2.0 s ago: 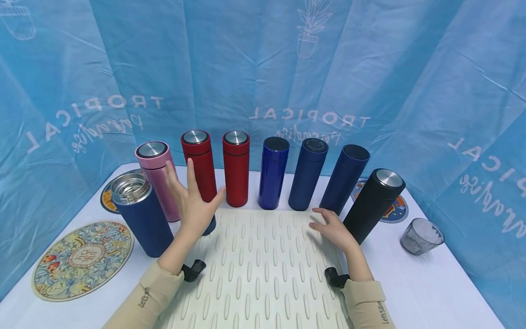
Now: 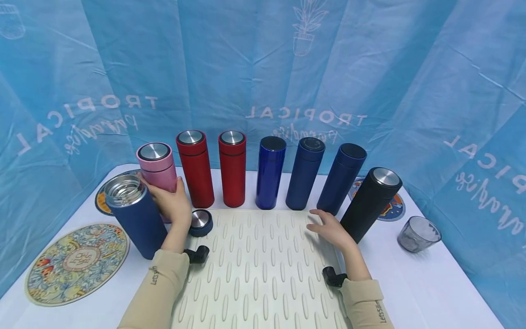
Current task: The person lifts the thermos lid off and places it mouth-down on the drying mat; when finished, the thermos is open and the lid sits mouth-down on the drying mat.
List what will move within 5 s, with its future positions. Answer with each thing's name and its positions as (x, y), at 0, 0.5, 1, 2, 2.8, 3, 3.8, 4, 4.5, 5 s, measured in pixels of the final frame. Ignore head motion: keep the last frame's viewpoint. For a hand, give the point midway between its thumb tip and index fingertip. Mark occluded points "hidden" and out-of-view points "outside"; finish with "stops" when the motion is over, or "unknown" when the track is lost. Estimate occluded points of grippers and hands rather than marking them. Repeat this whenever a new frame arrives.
pink thermos body: (164, 188) (175, 184) (192, 186) (209, 197) (225, 213) (225, 214) (225, 218) stops
pink thermos lid: (155, 155) (172, 150) (217, 159) (263, 195) (278, 217) stops
left hand: (155, 174) (168, 168) (197, 173) (231, 197) (246, 216) stops

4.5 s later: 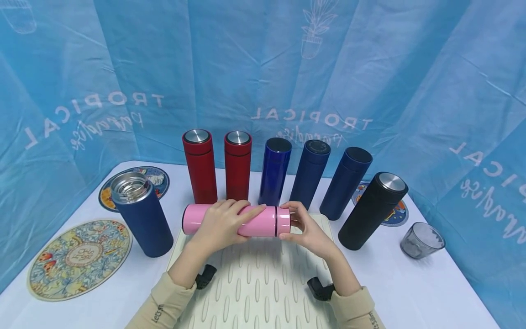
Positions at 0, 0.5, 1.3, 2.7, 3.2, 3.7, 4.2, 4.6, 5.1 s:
right hand: (275, 219) (279, 209) (280, 216) (280, 213) (279, 216) (278, 219) (277, 221) (279, 211) (276, 218)

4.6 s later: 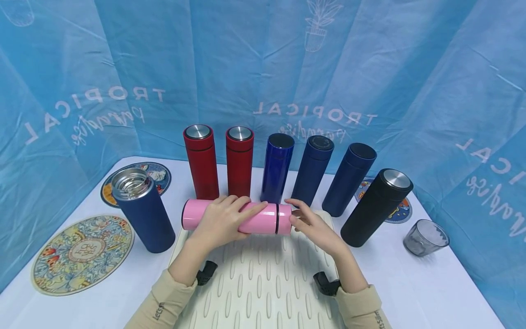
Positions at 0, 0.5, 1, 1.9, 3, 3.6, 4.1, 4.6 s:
pink thermos body: (229, 217) (230, 216) (228, 216) (229, 215) (230, 216) (230, 214) (230, 211) (220, 185)
pink thermos lid: (285, 218) (286, 219) (285, 218) (286, 218) (288, 216) (292, 212) stops
left hand: (253, 218) (254, 219) (252, 218) (252, 218) (253, 217) (251, 214) (248, 210) (224, 179)

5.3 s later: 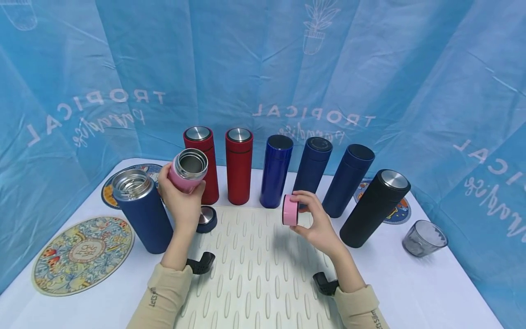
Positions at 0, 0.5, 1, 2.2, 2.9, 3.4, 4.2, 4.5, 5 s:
pink thermos body: (186, 184) (181, 184) (172, 182) (166, 179) stops
pink thermos lid: (290, 210) (289, 211) (288, 212) (273, 211) (245, 212) (233, 218) stops
left hand: (183, 172) (178, 173) (166, 169) (159, 168) stops
right hand: (285, 212) (284, 213) (283, 214) (266, 211) (236, 211) (224, 216) (222, 218) (226, 214) (247, 205)

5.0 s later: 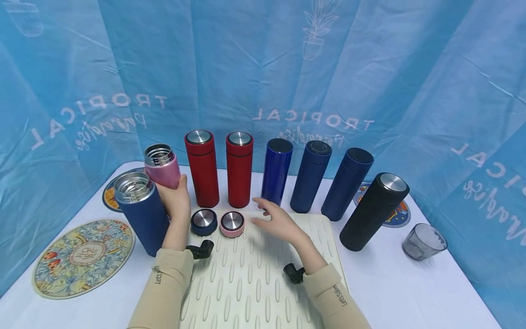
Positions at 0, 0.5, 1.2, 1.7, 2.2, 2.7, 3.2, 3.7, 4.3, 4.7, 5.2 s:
red thermos lid: (199, 141) (199, 141) (199, 141) (199, 141) (199, 141) (199, 141) (199, 141) (199, 141) (200, 144) (198, 144) (201, 154)
right hand: (247, 208) (270, 206) (297, 210) (307, 212) stops

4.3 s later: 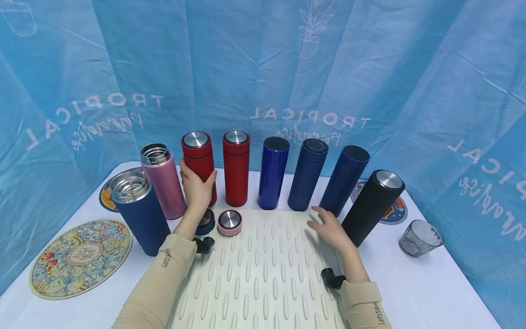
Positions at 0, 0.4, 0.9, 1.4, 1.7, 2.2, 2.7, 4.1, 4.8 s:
red thermos body: (201, 177) (201, 175) (204, 182) (217, 189) (214, 188) (222, 199) (227, 209) (229, 215) (227, 216)
red thermos lid: (196, 143) (195, 143) (198, 153) (227, 171) (249, 180) (273, 204) (281, 213) (284, 219) (282, 219)
left hand: (195, 163) (195, 161) (200, 168) (214, 180) (224, 186) (241, 202) (249, 212) (251, 219) (250, 219)

